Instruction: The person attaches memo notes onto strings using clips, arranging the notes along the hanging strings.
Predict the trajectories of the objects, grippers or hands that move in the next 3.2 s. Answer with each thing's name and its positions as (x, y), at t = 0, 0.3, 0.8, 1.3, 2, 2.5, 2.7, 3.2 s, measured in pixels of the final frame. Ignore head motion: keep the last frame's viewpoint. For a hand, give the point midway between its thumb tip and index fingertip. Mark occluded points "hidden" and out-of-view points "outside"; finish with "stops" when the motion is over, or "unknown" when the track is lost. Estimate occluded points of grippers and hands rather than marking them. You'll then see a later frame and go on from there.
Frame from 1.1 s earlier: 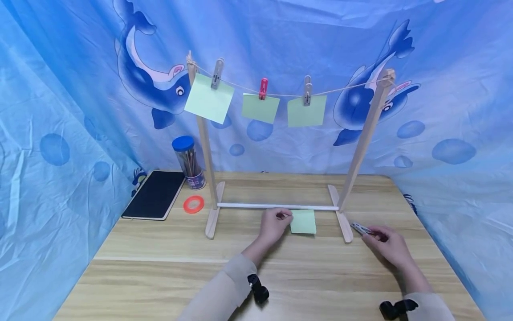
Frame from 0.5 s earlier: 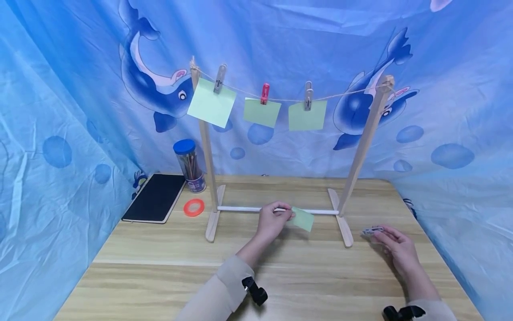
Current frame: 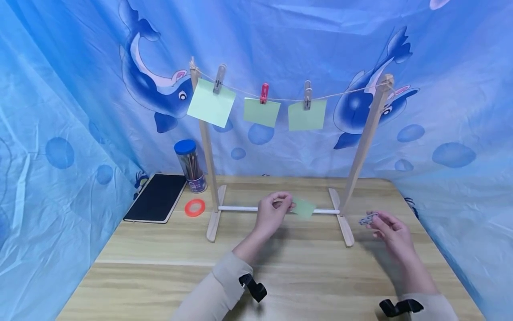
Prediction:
light green memo note: (303, 209) (305, 204) (308, 205) (316, 207) (321, 179) (332, 152) (336, 151) (343, 137)
gray plastic clothespin: (369, 218) (352, 213) (328, 208) (331, 208) (340, 184) (367, 142) (375, 121) (373, 80)
left hand: (288, 199) (289, 195) (293, 193) (300, 194) (303, 177) (314, 145) (316, 139) (326, 124)
right hand: (371, 217) (354, 213) (330, 207) (332, 200) (345, 178) (376, 136) (384, 114) (378, 69)

